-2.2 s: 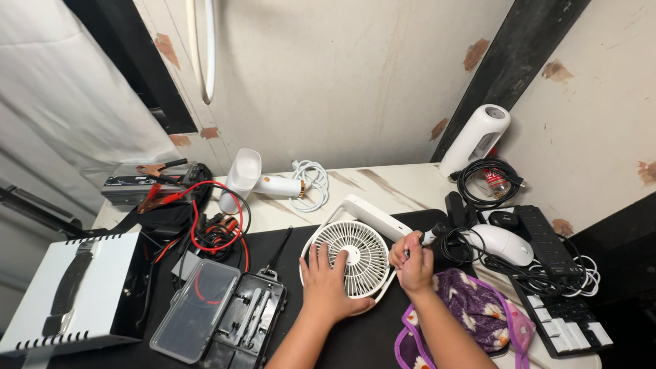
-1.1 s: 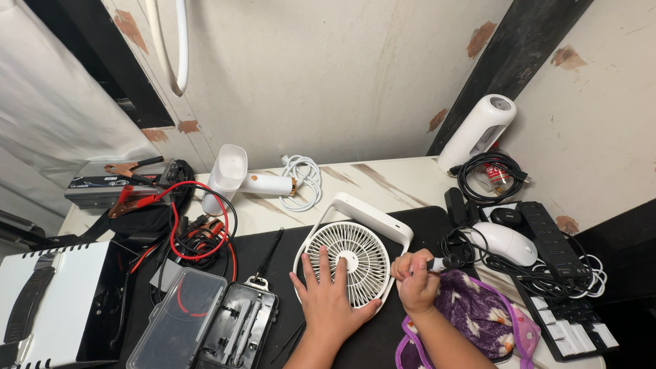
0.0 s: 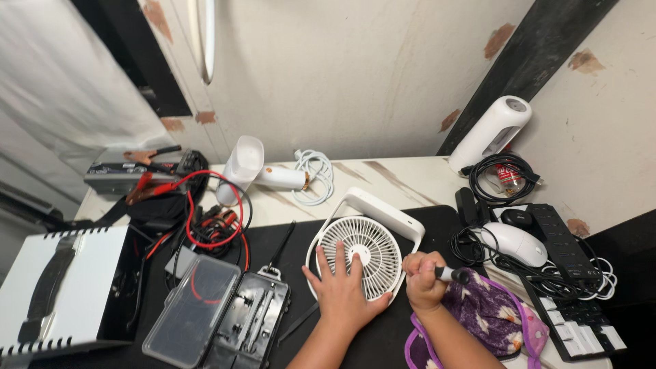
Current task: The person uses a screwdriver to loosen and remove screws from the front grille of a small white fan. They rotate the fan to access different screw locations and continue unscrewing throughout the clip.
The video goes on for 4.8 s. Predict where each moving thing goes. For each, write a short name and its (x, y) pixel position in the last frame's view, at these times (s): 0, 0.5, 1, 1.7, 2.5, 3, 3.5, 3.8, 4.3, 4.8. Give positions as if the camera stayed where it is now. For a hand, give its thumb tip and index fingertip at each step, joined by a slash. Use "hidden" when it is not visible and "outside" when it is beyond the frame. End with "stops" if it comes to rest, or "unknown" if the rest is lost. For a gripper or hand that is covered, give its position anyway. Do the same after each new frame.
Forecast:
small white fan: (358, 255) (359, 256) (365, 263) (363, 262) (363, 263) (371, 273) stops
black and silver screwdriver: (439, 273) (443, 281) (447, 262) (446, 264) (446, 283) (445, 246) (445, 263) (453, 274) (457, 289) (458, 299)
left hand: (387, 299)/(355, 251) (388, 299)/(355, 255) (384, 316)/(361, 268) (385, 309)/(374, 263) (387, 309)/(376, 263) (387, 323)/(375, 276) (386, 321)/(382, 270) (388, 321)/(382, 271) (391, 322)/(382, 272) (394, 321)/(383, 273)
right hand: (427, 260)/(423, 269) (431, 266)/(426, 277) (438, 251)/(433, 262) (435, 253)/(429, 265) (435, 266)/(431, 277) (431, 238)/(430, 251) (430, 249)/(430, 261) (437, 255)/(437, 269) (441, 271)/(439, 284) (442, 278)/(441, 290)

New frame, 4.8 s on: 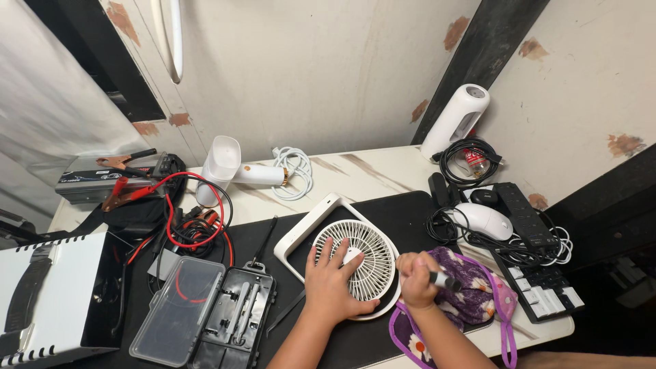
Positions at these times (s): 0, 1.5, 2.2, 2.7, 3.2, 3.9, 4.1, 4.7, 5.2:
black and silver screwdriver: (432, 276) (435, 280) (427, 253) (428, 270) (435, 240) (429, 288) (427, 271) (425, 260) (429, 278)
left hand: (373, 302)/(361, 258) (379, 310)/(361, 255) (369, 302)/(365, 245) (372, 302)/(365, 245) (375, 309)/(368, 247) (376, 300)/(365, 243) (379, 301)/(363, 239) (369, 311)/(368, 250) (368, 312)/(366, 250)
right hand: (416, 258)/(416, 269) (419, 260)/(419, 274) (412, 237)/(412, 252) (414, 253)/(414, 268) (423, 229)/(423, 247) (417, 267)/(414, 280) (413, 256)/(411, 271) (411, 242)/(409, 257) (414, 260)/(414, 276)

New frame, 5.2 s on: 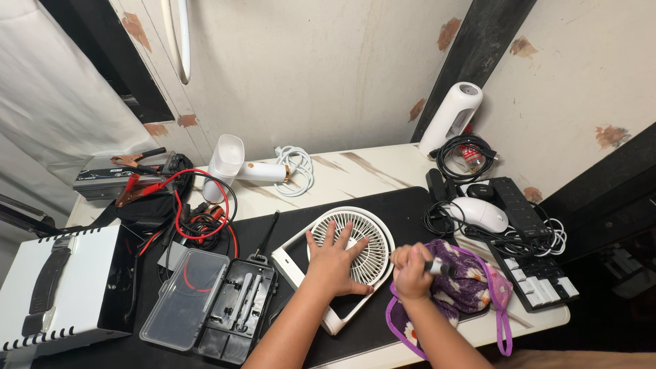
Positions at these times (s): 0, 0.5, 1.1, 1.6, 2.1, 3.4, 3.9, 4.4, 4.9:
black and silver screwdriver: (426, 265) (422, 251) (419, 253) (422, 268) (419, 232) (412, 223) (411, 237) (413, 253) (417, 231)
left hand: (368, 298)/(366, 239) (372, 295)/(364, 235) (359, 294)/(359, 234) (359, 296)/(360, 235) (381, 283)/(354, 224) (379, 283)/(353, 228) (368, 255)/(369, 230) (368, 254)/(370, 229) (357, 290)/(360, 235)
right hand: (412, 249)/(412, 264) (407, 236)/(408, 251) (406, 236)/(404, 251) (407, 251)/(406, 266) (405, 220)/(406, 234) (394, 215)/(400, 231) (394, 223)/(397, 240) (395, 240)/(400, 256) (397, 224)/(402, 240)

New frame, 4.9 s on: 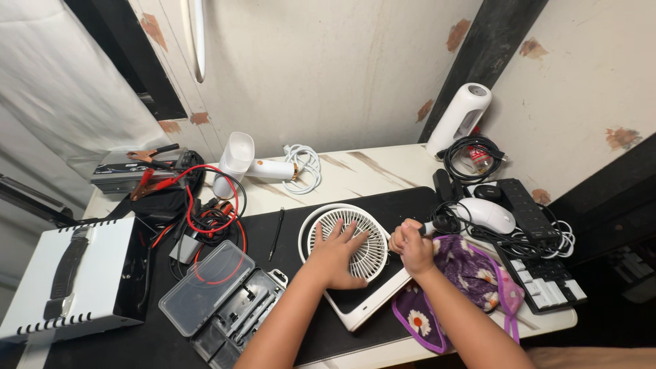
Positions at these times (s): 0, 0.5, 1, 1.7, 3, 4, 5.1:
black and silver screwdriver: (423, 231) (406, 227) (408, 236) (416, 233) (421, 249) (419, 272) (416, 258)
left hand: (362, 288)/(366, 233) (369, 289)/(358, 232) (370, 286)/(357, 230) (377, 285)/(352, 230) (380, 289)/(358, 231) (373, 298)/(356, 237) (376, 295)/(353, 237)
right hand: (403, 223)/(408, 239) (387, 217)/(394, 234) (389, 227)/(394, 243) (398, 224)/(403, 240) (399, 239)/(401, 257) (404, 253)/(404, 269) (399, 243)/(401, 259)

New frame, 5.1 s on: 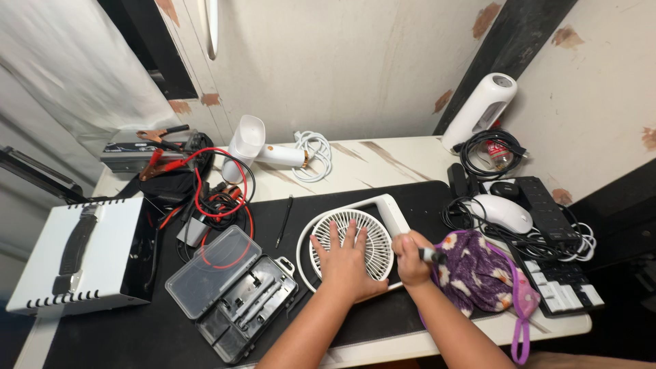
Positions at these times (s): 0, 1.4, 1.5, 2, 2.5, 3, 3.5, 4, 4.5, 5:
black and silver screwdriver: (423, 253) (430, 260) (431, 246) (430, 261) (430, 258) (429, 255) (431, 278) (437, 293) (449, 263) (447, 246)
left hand: (382, 288)/(360, 229) (388, 286)/(358, 229) (389, 292)/(359, 228) (375, 296)/(372, 235) (382, 294)/(371, 230) (367, 306)/(364, 240) (371, 309)/(363, 238) (375, 309)/(364, 239) (378, 310)/(362, 235) (314, 256)/(308, 238)
right hand: (407, 238)/(408, 254) (413, 245)/(413, 261) (412, 235)/(414, 250) (411, 244)/(412, 259) (411, 244)/(412, 258) (409, 240)/(413, 256) (412, 260)/(414, 275) (419, 271)/(417, 287) (442, 246)/(439, 263) (424, 239)/(424, 251)

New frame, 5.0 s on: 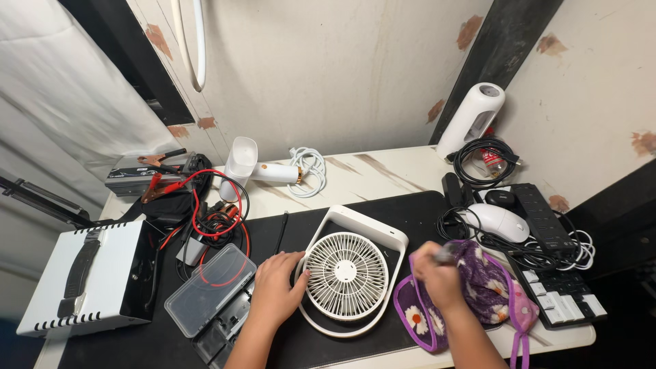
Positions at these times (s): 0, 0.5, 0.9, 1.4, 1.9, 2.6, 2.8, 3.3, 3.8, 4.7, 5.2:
black and silver screwdriver: (441, 258) (391, 275) (397, 248) (423, 253) (422, 258) (425, 260) (424, 272) (404, 274) (408, 270) (386, 243) (376, 248)
left hand: (306, 273)/(301, 254) (321, 277)/(312, 253) (303, 268)/(300, 250) (314, 274)/(309, 253) (356, 282)/(347, 273) (373, 288)/(353, 250) (372, 290)/(355, 248) (362, 294)/(341, 251) (359, 296)/(335, 250) stops
right hand: (417, 251)/(419, 264) (383, 282)/(392, 285) (396, 256)/(396, 238) (413, 253)/(411, 267) (413, 257)/(406, 268) (419, 256)/(407, 250) (424, 267)/(413, 262) (392, 271)/(387, 268) (404, 266)/(396, 265) (376, 246)/(372, 249) (366, 260)/(362, 257)

